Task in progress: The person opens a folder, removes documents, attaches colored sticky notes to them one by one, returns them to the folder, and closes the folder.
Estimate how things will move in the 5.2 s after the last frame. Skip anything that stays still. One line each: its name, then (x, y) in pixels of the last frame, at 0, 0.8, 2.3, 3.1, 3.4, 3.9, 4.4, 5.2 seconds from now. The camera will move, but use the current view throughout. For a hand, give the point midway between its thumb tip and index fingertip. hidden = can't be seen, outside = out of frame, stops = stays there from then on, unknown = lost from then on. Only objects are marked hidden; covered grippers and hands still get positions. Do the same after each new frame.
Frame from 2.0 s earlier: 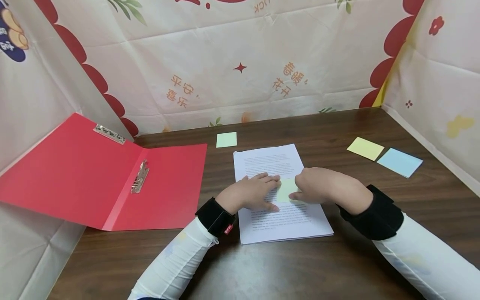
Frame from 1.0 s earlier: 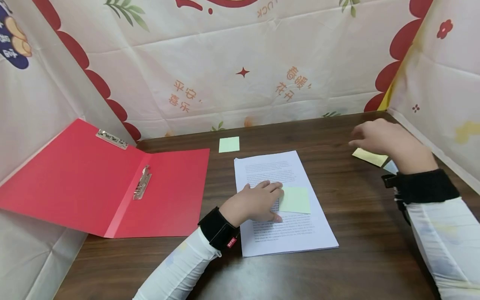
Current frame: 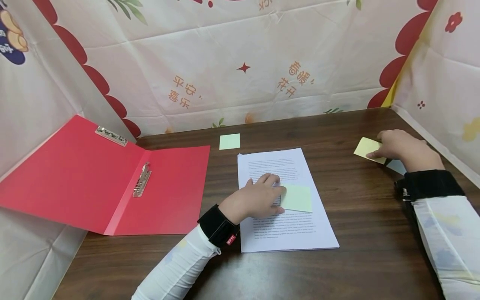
yellow sticky note pad: (371, 150) (324, 144) (296, 158) (296, 164) (294, 166) (297, 165) (289, 174) (289, 178)
single yellow sticky note: hidden hidden hidden hidden (289, 149) (292, 155) (282, 160) (280, 163)
left hand: (292, 202) (302, 165) (293, 163) (291, 164) (292, 163) (294, 158) (293, 156) (297, 161)
right hand: (383, 150) (327, 143) (307, 162) (309, 166) (306, 167) (306, 169) (293, 176) (296, 169)

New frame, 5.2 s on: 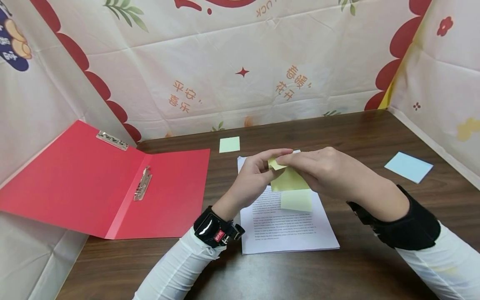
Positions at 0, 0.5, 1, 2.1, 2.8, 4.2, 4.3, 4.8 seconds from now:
yellow sticky note pad: (288, 178) (280, 169) (249, 144) (254, 134) (256, 142) stops
single yellow sticky note: (278, 164) (294, 132) (261, 178) (267, 201) hidden (267, 201) stops
left hand: (296, 162) (284, 158) (254, 135) (258, 126) (256, 122) unknown
right hand: (294, 169) (306, 138) (275, 180) (275, 213) unknown

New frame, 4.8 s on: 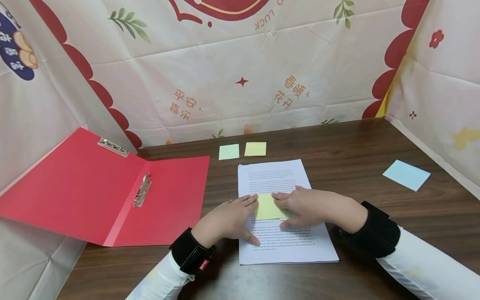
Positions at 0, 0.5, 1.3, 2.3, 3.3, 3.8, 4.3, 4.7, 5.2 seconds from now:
printed white document page: (283, 211) (283, 211) (283, 211) (284, 210) (228, 152) (206, 163) (204, 170) stops
left hand: (267, 222) (267, 221) (267, 221) (290, 251) (200, 154) (175, 161) (173, 183) (205, 181) (279, 234)
right hand: (284, 214) (281, 213) (285, 216) (295, 220) (319, 179) (288, 227) (288, 229) (288, 229) (285, 227)

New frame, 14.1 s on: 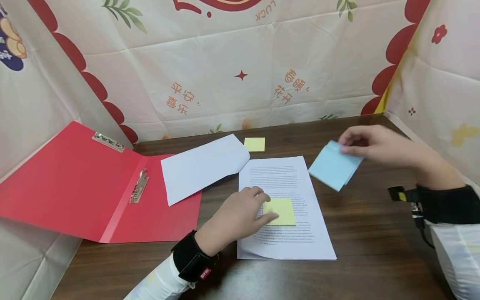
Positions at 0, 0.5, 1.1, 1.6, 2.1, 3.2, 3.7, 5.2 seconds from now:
blue sticky note pad: (335, 166) (285, 220) (284, 214) (287, 216) (277, 208) (282, 145) stops
single blue sticky note: hidden (284, 222) (282, 217) (283, 221) (275, 213) (288, 223) (285, 213) (282, 213)
left hand: (281, 209) (285, 193) (280, 192) (281, 195) (273, 184) (282, 134) (280, 129) (282, 228)
right hand: (348, 150) (291, 195) (288, 203) (289, 207) (288, 209) (287, 208) (288, 200) (287, 202)

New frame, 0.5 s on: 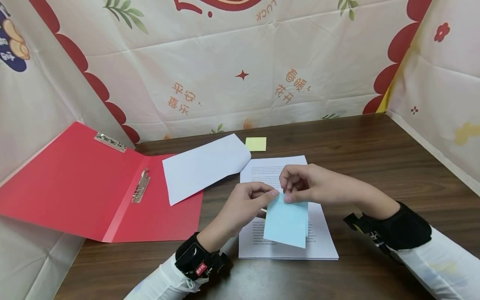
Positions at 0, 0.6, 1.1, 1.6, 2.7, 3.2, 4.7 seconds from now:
blue sticky note pad: (287, 219) (285, 214) (288, 215) (278, 207) (283, 144) stops
single blue sticky note: (285, 222) (283, 217) (285, 220) (276, 212) (289, 223) (287, 212) (283, 213)
left hand: (286, 193) (282, 192) (282, 194) (275, 184) (283, 134) (281, 129) (284, 228)
right hand: (292, 195) (289, 202) (291, 207) (290, 209) (289, 208) (290, 199) (288, 202)

